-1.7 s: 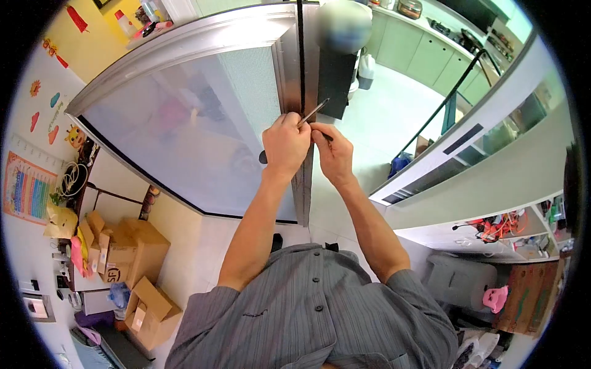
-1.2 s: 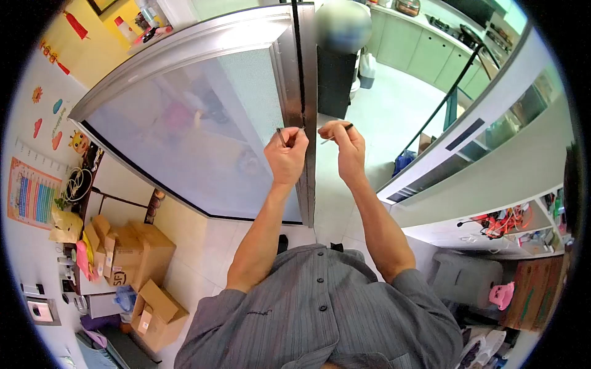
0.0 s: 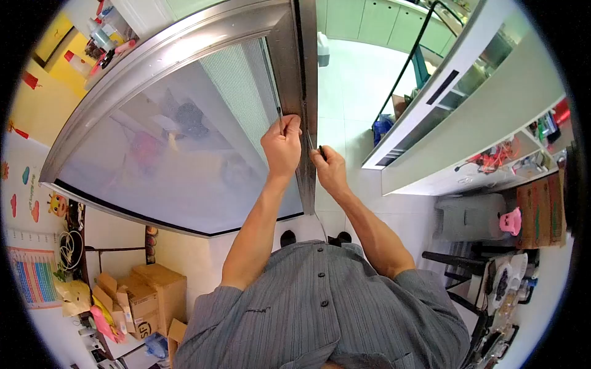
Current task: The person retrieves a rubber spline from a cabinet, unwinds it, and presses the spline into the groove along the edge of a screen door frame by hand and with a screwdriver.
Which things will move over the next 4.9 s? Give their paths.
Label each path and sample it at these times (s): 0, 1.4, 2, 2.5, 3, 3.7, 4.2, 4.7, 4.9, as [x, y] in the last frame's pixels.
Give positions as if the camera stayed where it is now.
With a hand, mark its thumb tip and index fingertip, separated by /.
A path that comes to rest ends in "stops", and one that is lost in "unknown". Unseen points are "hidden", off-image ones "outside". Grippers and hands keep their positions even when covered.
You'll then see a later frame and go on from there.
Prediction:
black-handled screwdriver: [282, 131] [291, 126] [290, 120] [291, 121] [292, 119] [293, 121] [279, 158] [287, 214] [292, 231]
small metal pick tool: [319, 150] [323, 294] [317, 275] hidden hidden [308, 360] [347, 305] stops
short gray rubber spline: [315, 189] [319, 265] [315, 252] [315, 277] [310, 289] [296, 365] [349, 253] [345, 271] [319, 307]
left hand: [297, 119]/[298, 121] [314, 133]/[299, 129] [314, 125]/[297, 119] [316, 123]/[299, 120] [313, 128]/[295, 124] [315, 126]/[296, 123] [292, 156]/[279, 159] [291, 218]/[289, 215] [298, 235]/[296, 232]
right hand: [314, 152]/[317, 159] [319, 294]/[321, 297] [315, 277]/[316, 279] [317, 322]/[319, 323] [307, 357]/[309, 356] [305, 361]/[306, 364] [346, 302]/[345, 306] stops

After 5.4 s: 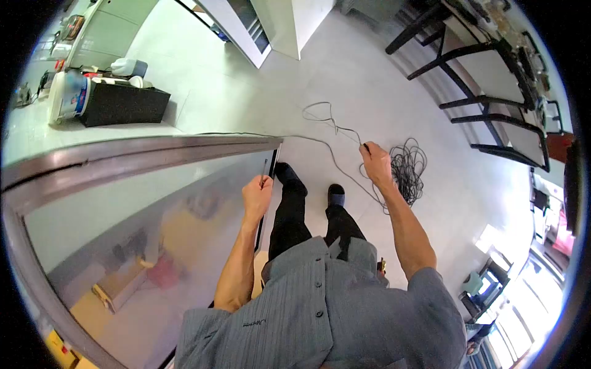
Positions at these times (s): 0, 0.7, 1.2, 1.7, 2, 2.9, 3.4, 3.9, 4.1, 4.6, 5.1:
black-handled screwdriver: [260, 183] [263, 145] [265, 172] [252, 160] [252, 161] [253, 162] [259, 155] [258, 144] stops
small metal pick tool: [366, 148] [323, 167] [299, 157] [279, 143] [272, 142] [275, 142] [272, 142] [274, 143] [273, 143] [273, 143] [281, 143]
short gray rubber spline: [330, 119] [318, 113] stops
left hand: [267, 180]/[267, 181] [270, 131]/[271, 132] [267, 157]/[267, 156] [258, 150]/[253, 145] [259, 154]/[253, 149] [259, 156]/[253, 151] [259, 152]/[259, 142] [261, 140]/[259, 137] stops
right hand: [361, 147]/[365, 149] [321, 169]/[322, 169] [297, 154]/[297, 153] [278, 144]/[277, 142] [274, 143]/[272, 140] [276, 143]/[274, 141] [276, 143]/[274, 141] [277, 144]/[274, 141] [276, 144]/[274, 142] [274, 144]/[273, 142] [279, 145]/[277, 142]

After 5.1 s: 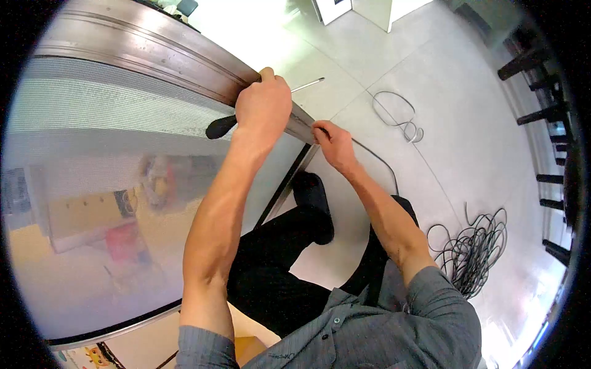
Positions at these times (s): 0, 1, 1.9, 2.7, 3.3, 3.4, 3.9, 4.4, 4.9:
small metal pick tool: [319, 129] [307, 124] [331, 149] [303, 128] [302, 123] [302, 122] [302, 123] [299, 118] [311, 128]
right hand: [316, 131]/[314, 126] [308, 126]/[305, 121] [325, 150]/[321, 150] [307, 130]/[303, 131] [304, 126]/[304, 124] [304, 126]/[303, 124] [304, 127]/[302, 125] [296, 122]/[301, 125] [307, 127]/[310, 133]

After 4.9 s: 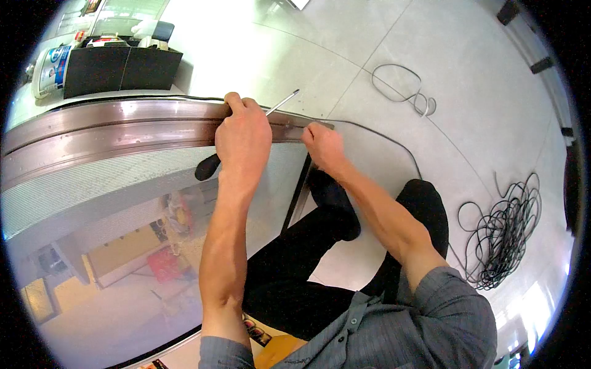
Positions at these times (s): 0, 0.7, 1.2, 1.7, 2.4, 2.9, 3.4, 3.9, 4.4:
small metal pick tool: [307, 130] [295, 126] [310, 132] [290, 129] [292, 128] [293, 128] [301, 128] [296, 128] [301, 131]
right hand: [303, 131]/[309, 134] [288, 127]/[292, 127] [304, 135]/[310, 134] [292, 130]/[293, 128] [291, 132]/[291, 129] [291, 131]/[291, 131] [301, 130]/[301, 127] [294, 132]/[294, 132] [300, 130]/[300, 129]

